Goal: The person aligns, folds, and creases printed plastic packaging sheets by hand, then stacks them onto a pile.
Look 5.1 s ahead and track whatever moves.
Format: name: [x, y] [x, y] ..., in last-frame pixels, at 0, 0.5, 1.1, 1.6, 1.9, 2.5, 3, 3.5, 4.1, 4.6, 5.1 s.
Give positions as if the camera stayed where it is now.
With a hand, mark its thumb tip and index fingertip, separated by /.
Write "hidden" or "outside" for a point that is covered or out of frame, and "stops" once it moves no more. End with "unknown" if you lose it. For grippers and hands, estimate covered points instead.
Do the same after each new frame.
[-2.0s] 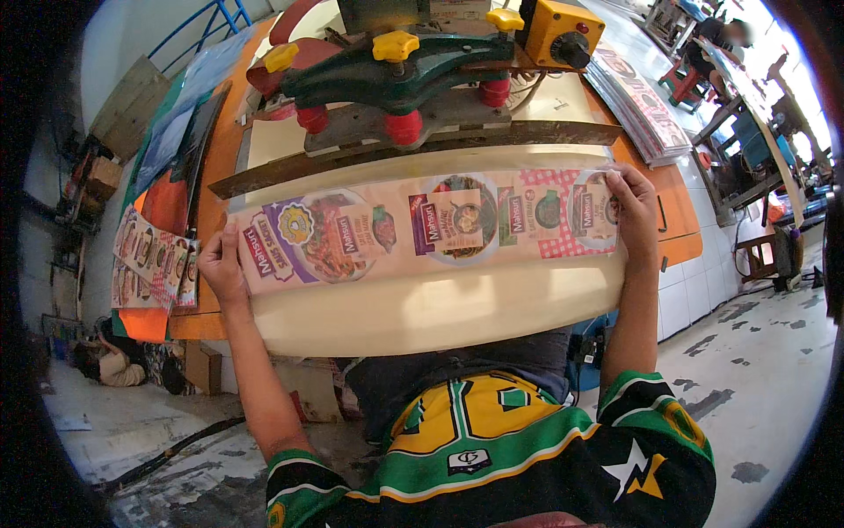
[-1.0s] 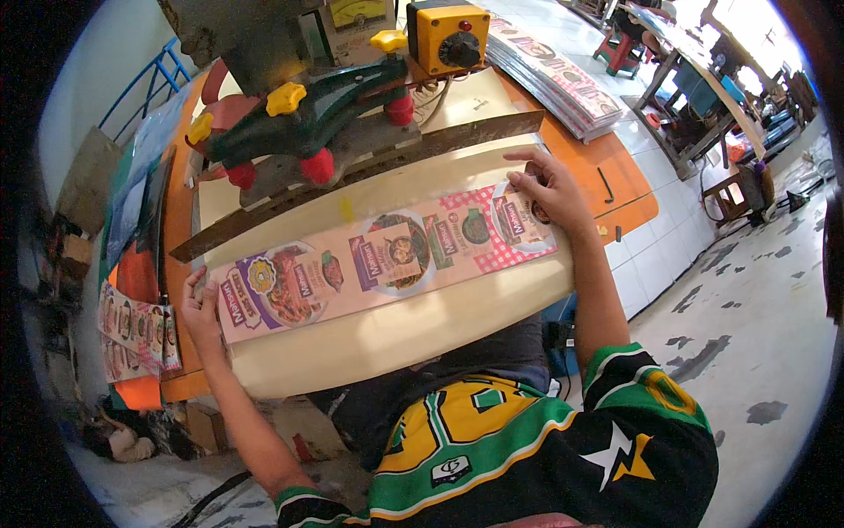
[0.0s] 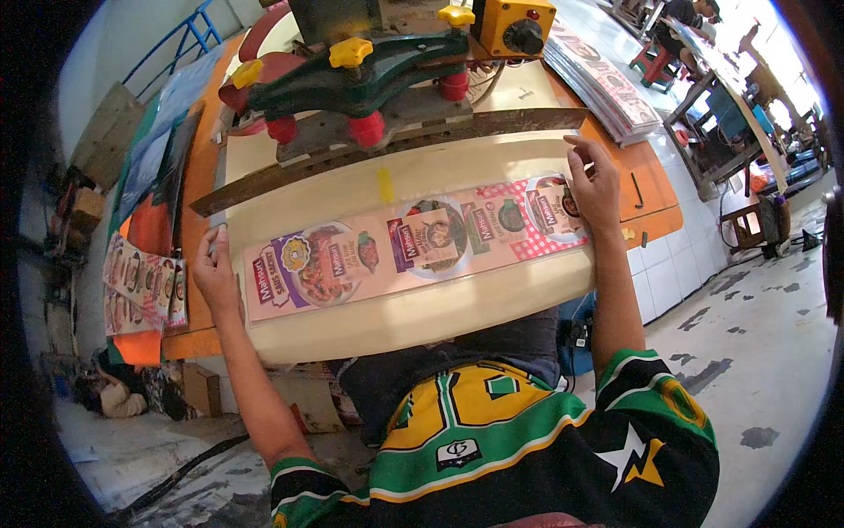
pink printed plastic packaging sheet: [414, 243] [414, 243] [414, 243] [414, 243] [412, 241] [379, 208] [397, 244] [392, 259] [400, 259] [402, 260] [369, 259]
left hand: [223, 234]/[225, 229] [408, 256]/[399, 215] [316, 267]/[299, 230] [266, 265]/[238, 251] [250, 273]/[232, 259] [168, 295]/[148, 270] [173, 320]/[180, 298] [165, 341]/[179, 315] [190, 328]/[205, 316] [172, 315]/[184, 313] [262, 267]/[234, 242]
right hand: [570, 155]/[568, 140] [429, 250]/[421, 209] [507, 214]/[517, 174] [550, 190]/[572, 165] [567, 189]/[576, 184] [590, 162]/[588, 144] [567, 202]/[558, 186] [572, 217]/[558, 193] [554, 219]/[540, 209] [546, 222]/[532, 218] [511, 230]/[499, 223]

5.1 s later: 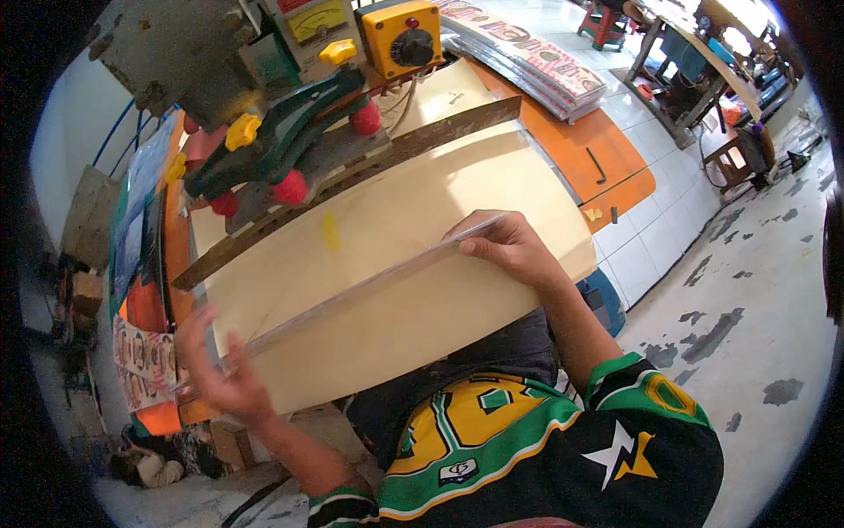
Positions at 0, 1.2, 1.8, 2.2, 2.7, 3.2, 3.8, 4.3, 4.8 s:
pink printed plastic packaging sheet: [336, 301] [324, 305] [324, 308] [326, 308] [325, 312] [317, 317] [319, 317] [321, 309] [322, 307]
thin clear plastic strip: hidden hidden hidden hidden hidden hidden [474, 251] [307, 237] [309, 286]
left hand: [234, 332]/[208, 313] [482, 245]/[485, 225] [485, 239]/[490, 217] [471, 232]/[476, 219] [435, 241]/[414, 204] [428, 278]/[424, 256] [443, 266]/[443, 250] [344, 262]/[370, 260] [307, 299]/[293, 235]
right hand: [465, 245]/[455, 239] [457, 252]/[452, 243] [462, 248]/[456, 246] [462, 254]/[453, 252] stops

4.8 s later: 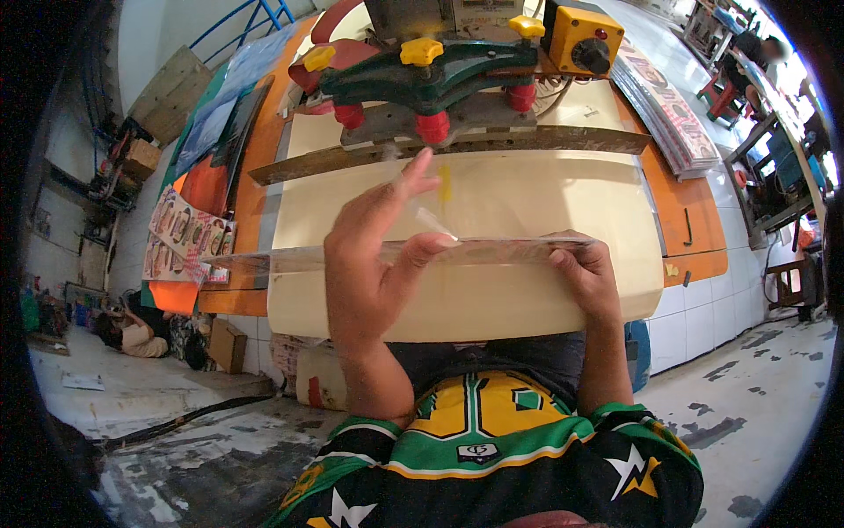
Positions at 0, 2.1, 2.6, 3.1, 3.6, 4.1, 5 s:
pink printed plastic packaging sheet: [397, 252] [409, 251] [404, 259] [406, 254] [405, 254] [412, 250] [447, 254]
thin clear plastic strip: [430, 222] hidden [288, 237] [266, 236] [247, 234] [237, 247] [225, 265]
left hand: [435, 232]/[423, 169] [394, 224]/[411, 229] [243, 228]/[263, 202] [387, 256]/[376, 237] [223, 251]/[239, 231] [322, 245]/[311, 223] [137, 263]/[142, 246]
right hand: [547, 257]/[537, 247] [544, 256]/[535, 248] [540, 266]/[528, 256] [546, 260]/[536, 255] [543, 257]/[535, 253] [549, 258]/[543, 251] [625, 249]/[621, 247]

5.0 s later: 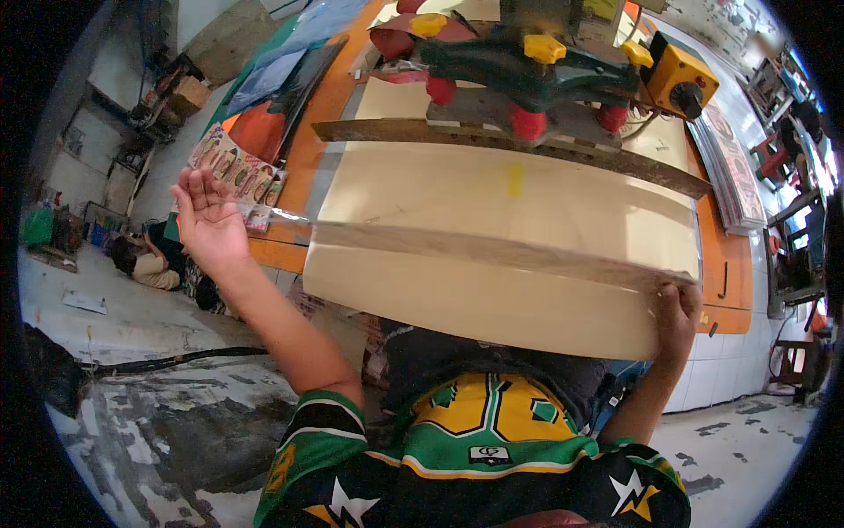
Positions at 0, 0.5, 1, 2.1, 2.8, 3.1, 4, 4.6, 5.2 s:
pink printed plastic packaging sheet: [498, 251] [511, 263] [522, 255] [511, 264] [425, 258] [358, 278] [442, 254] [391, 286] [499, 272]
left hand: [174, 191]/[183, 174] [182, 184]/[191, 177] [205, 170]/[228, 161] [309, 216]/[314, 218] [231, 171]/[248, 178] [205, 162]/[218, 162] [250, 160]/[266, 179] [218, 165]/[219, 180] [151, 209]/[161, 222]
right hand: [667, 286]/[662, 283] [700, 313]/[702, 304] [712, 301]/[711, 293] [708, 305]/[708, 294] [593, 335]/[593, 315] [519, 370]/[497, 338] [604, 323]/[603, 301] [557, 367]/[541, 336] [648, 344]/[661, 322]

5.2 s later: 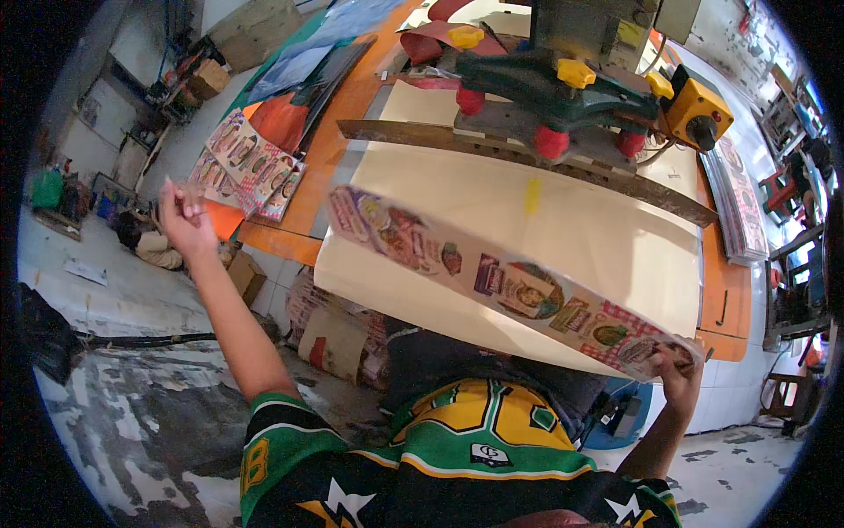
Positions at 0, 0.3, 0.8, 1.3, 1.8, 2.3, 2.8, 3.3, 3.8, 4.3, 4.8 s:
pink printed plastic packaging sheet: [508, 282] [516, 271] [512, 267] [350, 217] [184, 139] [241, 148] [244, 144] [252, 142] [255, 138] stops
left hand: [167, 185]/[176, 199] [101, 336]/[116, 329] [357, 341]/[359, 302] [417, 302]/[419, 287] [208, 166]/[214, 161] [269, 168]/[251, 157] [275, 157]/[255, 150] [285, 152]/[268, 146] [276, 159]/[272, 149] [282, 155]/[270, 145] [282, 150]/[271, 142]
right hand: [646, 365]/[660, 345] [656, 344]/[668, 326] [669, 324]/[673, 307] [514, 331]/[513, 300] [527, 314]/[516, 306] [525, 313]/[514, 305] [524, 313]/[513, 305] [525, 310]/[514, 303] [570, 315]/[559, 306] [780, 261]/[777, 251] [767, 248]/[767, 252]

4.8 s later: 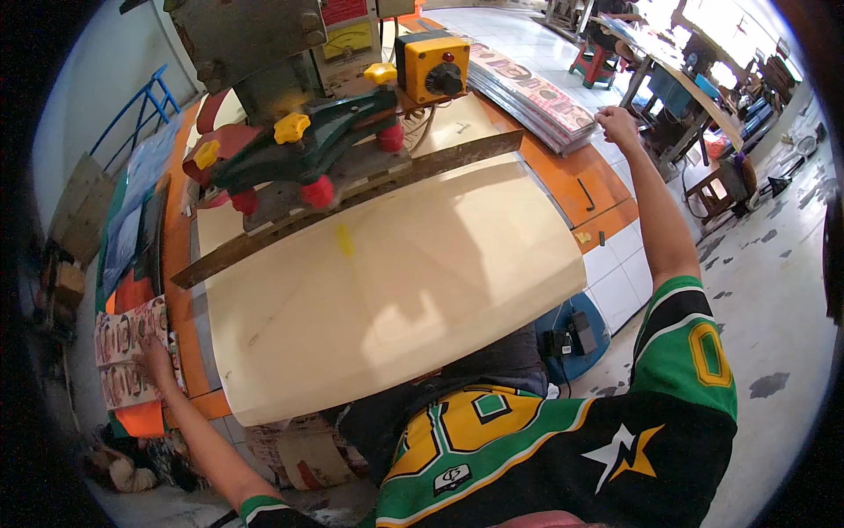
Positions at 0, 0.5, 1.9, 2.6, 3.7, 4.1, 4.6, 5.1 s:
pink printed plastic packaging sheet: [524, 79] [521, 79] [670, 152] [463, 281] [352, 284] [362, 276] [367, 265] [364, 276]
right hand: [595, 115]/[598, 119] [590, 106]/[594, 109] [726, 236]/[719, 218] [595, 192]/[580, 186] [480, 178]/[474, 185] [488, 170]/[480, 177] [542, 172]/[530, 176] [521, 206]/[515, 207]

